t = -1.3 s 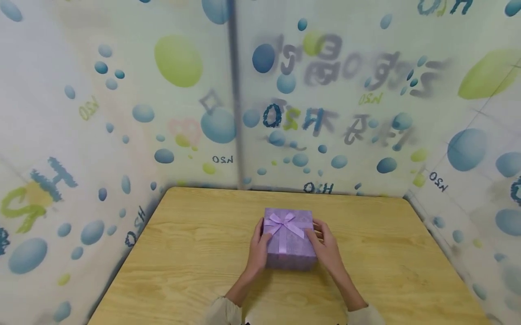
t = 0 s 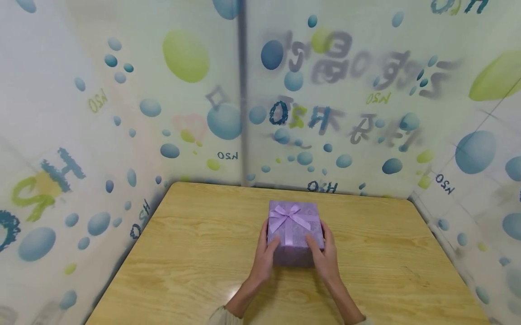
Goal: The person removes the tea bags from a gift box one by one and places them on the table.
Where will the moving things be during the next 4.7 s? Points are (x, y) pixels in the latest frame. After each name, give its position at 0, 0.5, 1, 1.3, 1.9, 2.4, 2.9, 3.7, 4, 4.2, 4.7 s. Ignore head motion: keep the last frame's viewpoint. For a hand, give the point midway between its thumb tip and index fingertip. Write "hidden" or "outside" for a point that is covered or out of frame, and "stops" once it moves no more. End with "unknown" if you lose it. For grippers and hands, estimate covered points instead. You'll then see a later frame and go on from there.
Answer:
purple gift box lid with ribbon bow: (295, 226) (294, 221) (277, 220) (262, 221) (237, 223) (225, 225) (219, 231) (221, 234) stops
purple gift box base: (294, 255) (295, 238) stops
left hand: (268, 226) (265, 224) (247, 223) (232, 224) (207, 226) (197, 228) (192, 231) (195, 235) stops
right hand: (310, 227) (311, 221) (290, 226) (275, 231) (249, 231) (236, 234) (229, 240) (231, 243) (231, 244) (231, 244) (240, 262)

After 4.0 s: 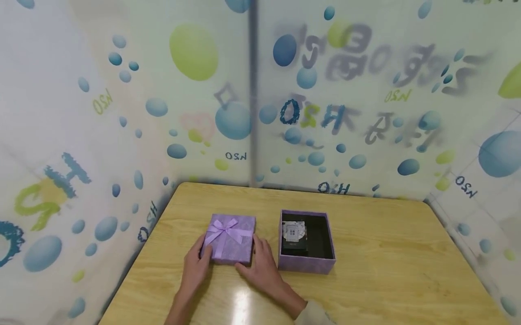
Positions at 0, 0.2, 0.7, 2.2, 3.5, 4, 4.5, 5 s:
white and black tea bag: (294, 235) (294, 235) (294, 235) (294, 235) (296, 231) (297, 230) (299, 225) (304, 221)
left hand: (204, 238) (203, 239) (201, 239) (295, 221) (299, 231) stops
right hand: (241, 248) (241, 248) (250, 268) (309, 243) (297, 232) (293, 227) (296, 221) (304, 216)

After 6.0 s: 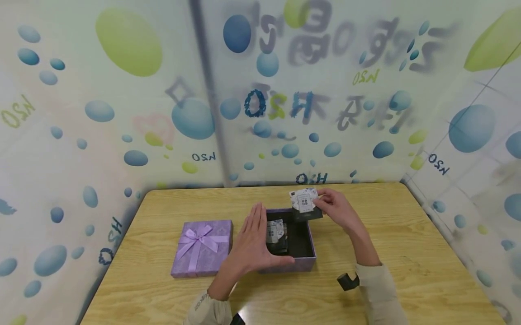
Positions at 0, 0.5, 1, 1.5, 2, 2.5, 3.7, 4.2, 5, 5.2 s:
white and black tea bag: (306, 204) (316, 199) (319, 201) (318, 206) stops
right hand: (310, 198) (320, 195) (323, 198) (324, 204) (324, 203) (325, 202) (327, 201) (331, 200) (337, 201) (336, 196)

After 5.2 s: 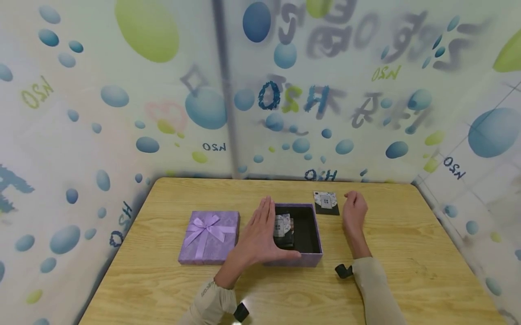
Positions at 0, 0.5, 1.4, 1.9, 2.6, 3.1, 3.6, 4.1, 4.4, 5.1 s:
white and black tea bag: (283, 228) (283, 228) (283, 228) (283, 228) (283, 228) (284, 225) (283, 225) (283, 221) stops
right hand: (346, 194) (331, 190) (297, 198) (284, 209) (281, 219) (280, 224) (279, 229) (281, 228) (279, 220) (278, 215)

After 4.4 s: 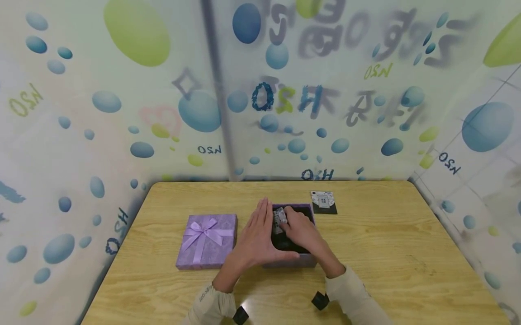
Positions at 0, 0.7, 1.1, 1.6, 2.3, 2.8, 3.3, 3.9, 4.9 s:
white and black tea bag: (280, 221) (279, 218) (281, 217) (288, 210) (317, 198) (340, 194) (350, 199) (352, 203) (350, 205)
right hand: (277, 221) (275, 216) (278, 209) (290, 201) (320, 189) (343, 189) (354, 196) (357, 200) (358, 204)

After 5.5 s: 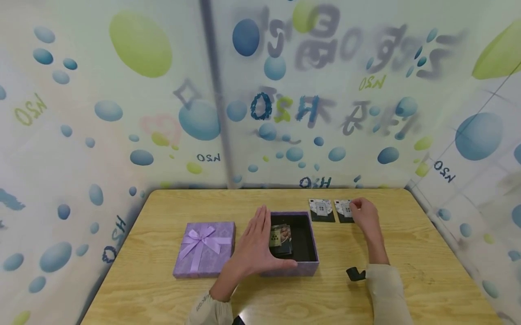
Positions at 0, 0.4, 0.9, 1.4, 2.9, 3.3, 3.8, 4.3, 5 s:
dark tea bag with yellow label: (280, 238) (280, 238) (280, 238) (280, 238) (277, 238) (277, 237) (278, 231) (286, 221) (309, 205)
right hand: (347, 205) (334, 201) (318, 203) (294, 212) (279, 236) (277, 240) (275, 225) (286, 212) (314, 204)

